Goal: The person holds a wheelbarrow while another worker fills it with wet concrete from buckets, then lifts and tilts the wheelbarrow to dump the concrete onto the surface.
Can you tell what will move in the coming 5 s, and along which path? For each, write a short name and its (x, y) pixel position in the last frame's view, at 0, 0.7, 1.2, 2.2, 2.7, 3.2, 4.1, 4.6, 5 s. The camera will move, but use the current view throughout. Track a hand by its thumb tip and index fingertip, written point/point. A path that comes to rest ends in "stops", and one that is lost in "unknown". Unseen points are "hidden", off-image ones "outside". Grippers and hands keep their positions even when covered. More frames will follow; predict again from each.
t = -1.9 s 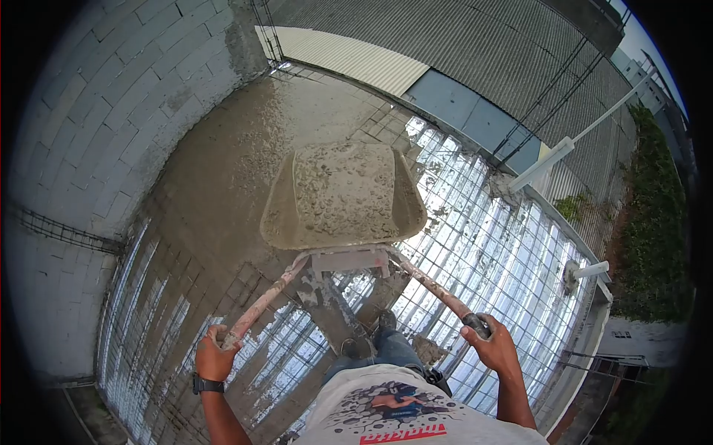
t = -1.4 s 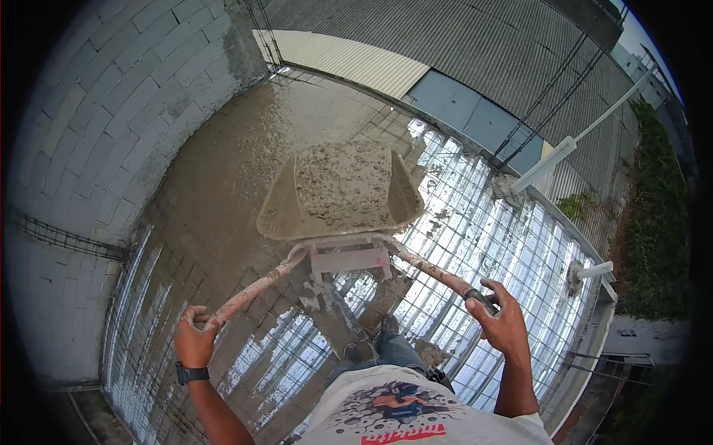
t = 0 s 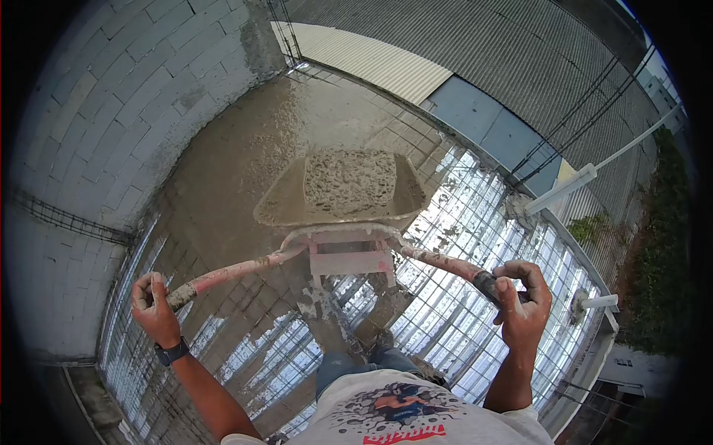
pink wheelbarrow coated in concrete: (344, 214) (243, 136) (308, 102) (335, 65) (269, 63) (283, 84) (318, 124) (322, 115) (305, 120)
left hand: (155, 277)/(155, 276) (150, 106)/(144, 116) (201, 26)/(198, 36) (203, 24)/(203, 31) (138, 106)/(148, 111) (169, 71)/(174, 78) (236, 10)/(238, 16) (238, 25)/(236, 33) (211, 35)/(209, 45)
right hand: (502, 280)/(509, 273) (445, 32)/(450, 49) (471, 5)/(470, 12) outside (455, 28)/(458, 39) (449, 19)/(446, 30) (448, 17)/(451, 24) (442, 17)/(446, 24) (466, 32)/(469, 46)

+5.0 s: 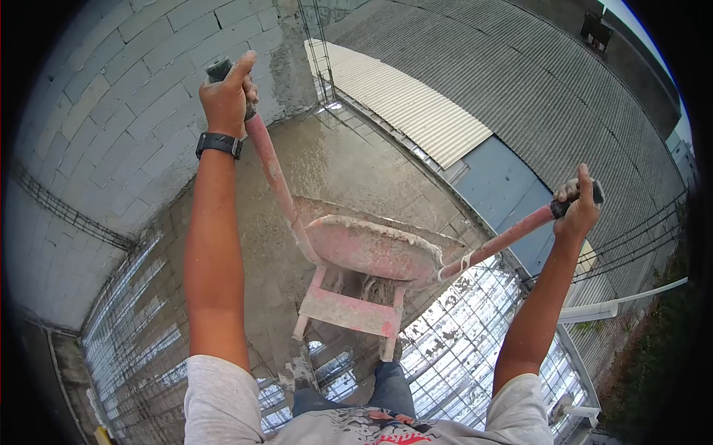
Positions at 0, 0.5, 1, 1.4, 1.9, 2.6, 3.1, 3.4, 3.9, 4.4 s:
pink wheelbarrow coated in concrete: (370, 251) outside outside outside outside outside hidden hidden hidden hidden
left hand: (253, 56)/(246, 71) (96, 353)/(110, 349) (111, 420)/(123, 423) outside outside unknown
right hand: (587, 169)/(583, 185) outside outside outside outside outside unknown

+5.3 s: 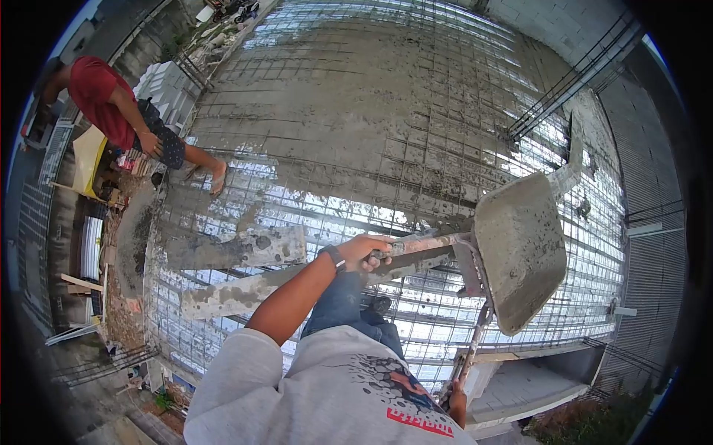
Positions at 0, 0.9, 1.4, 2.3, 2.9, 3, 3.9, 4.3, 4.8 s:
pink wheelbarrow coated in concrete: (516, 253) (363, 306) (271, 308) (193, 293) (176, 288) (176, 286) (193, 282) stops
left hand: (387, 249)/(396, 244) (170, 260)/(184, 259) (122, 257)/(134, 256) (108, 231)/(111, 229) (107, 230)/(109, 229) (109, 231)/(110, 230) (124, 272)/(127, 262) (124, 324)/(127, 320) (123, 323)/(125, 321)
right hand: (457, 379)/(449, 387) (251, 394)/(247, 399) (184, 374)/(184, 379) (130, 332)/(130, 335) (124, 314)/(123, 317) (126, 311)/(125, 314) (133, 310)/(139, 314) (154, 343)/(161, 348) (163, 365)/(170, 371)

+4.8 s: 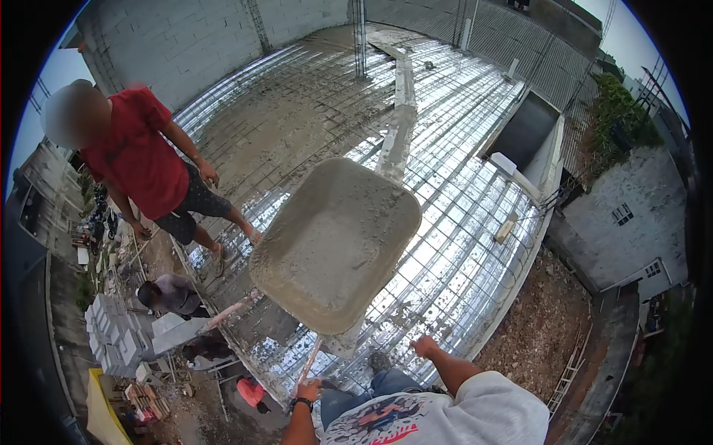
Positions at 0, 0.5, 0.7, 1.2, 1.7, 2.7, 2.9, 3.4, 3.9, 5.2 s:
left hand: (320, 379)/(318, 381) (292, 401)/(290, 401) (288, 414)/(282, 413) (279, 403)/(280, 402) (282, 421)/(283, 422) (282, 406)/(279, 400) (292, 401)/(289, 392) (309, 394)/(304, 387) (310, 426)/(304, 424) outside
right hand: (408, 343)/(418, 346) (370, 355)/(383, 352) (355, 363)/(370, 360) (361, 374)/(375, 371) (352, 382)/(359, 377) (375, 372)/(388, 376) (387, 369)/(400, 374) (406, 358)/(413, 355) (360, 346)/(365, 346) (285, 382)/(289, 380)

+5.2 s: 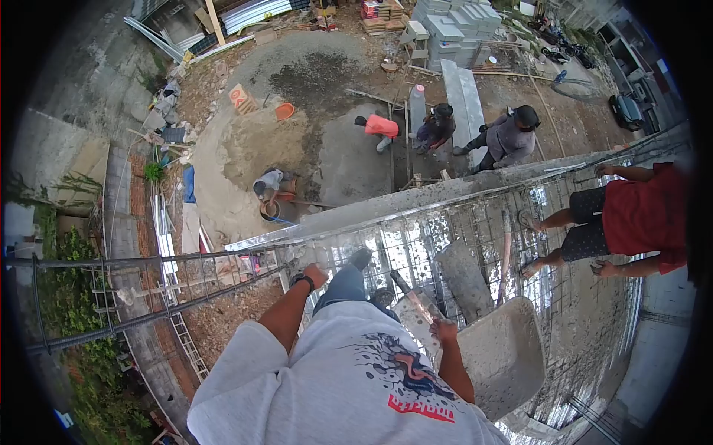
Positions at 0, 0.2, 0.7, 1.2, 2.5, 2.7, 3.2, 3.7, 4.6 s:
left hand: (329, 278)/(319, 270) (322, 284)/(315, 278) (322, 286)/(319, 277) (321, 266)/(320, 259) (324, 251)/(323, 244) (324, 251)/(321, 243) (338, 236)/(341, 231) (360, 235)/(360, 228) (337, 241)/(341, 232)
right hand: (433, 319)/(433, 322) (433, 315)/(432, 319) (433, 308)/(433, 313) (425, 311)/(424, 315) (419, 301)/(417, 304) (419, 300)/(418, 305) (422, 312)/(421, 319) (419, 318)/(422, 322) (421, 307)/(424, 313)

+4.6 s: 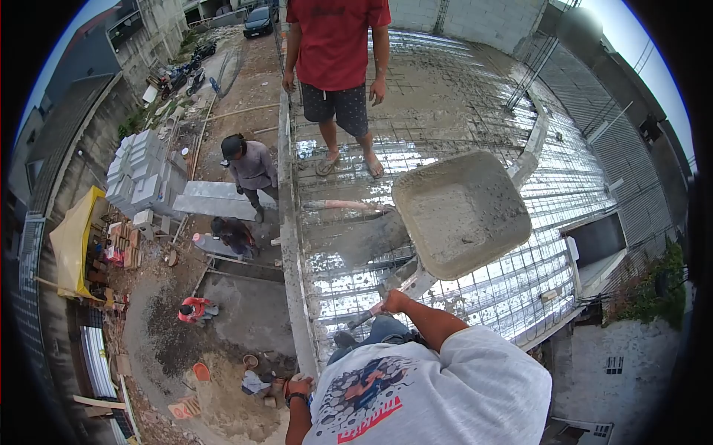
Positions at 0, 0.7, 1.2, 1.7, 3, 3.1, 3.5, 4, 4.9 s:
left hand: (311, 378)/(304, 372) (306, 367)/(304, 366) (350, 375)/(347, 376) (361, 395)/(356, 399) outside outside (322, 434)/(312, 436) (319, 386)/(318, 386) (309, 378)/(303, 373)
right hand: (380, 309)/(388, 304) (388, 309)/(393, 305) (423, 307)/(427, 304) (389, 299)/(392, 298) (382, 340)/(389, 336) (388, 336)/(394, 333) (383, 339)/(394, 334) (416, 321)/(422, 318) (420, 339)/(426, 334)

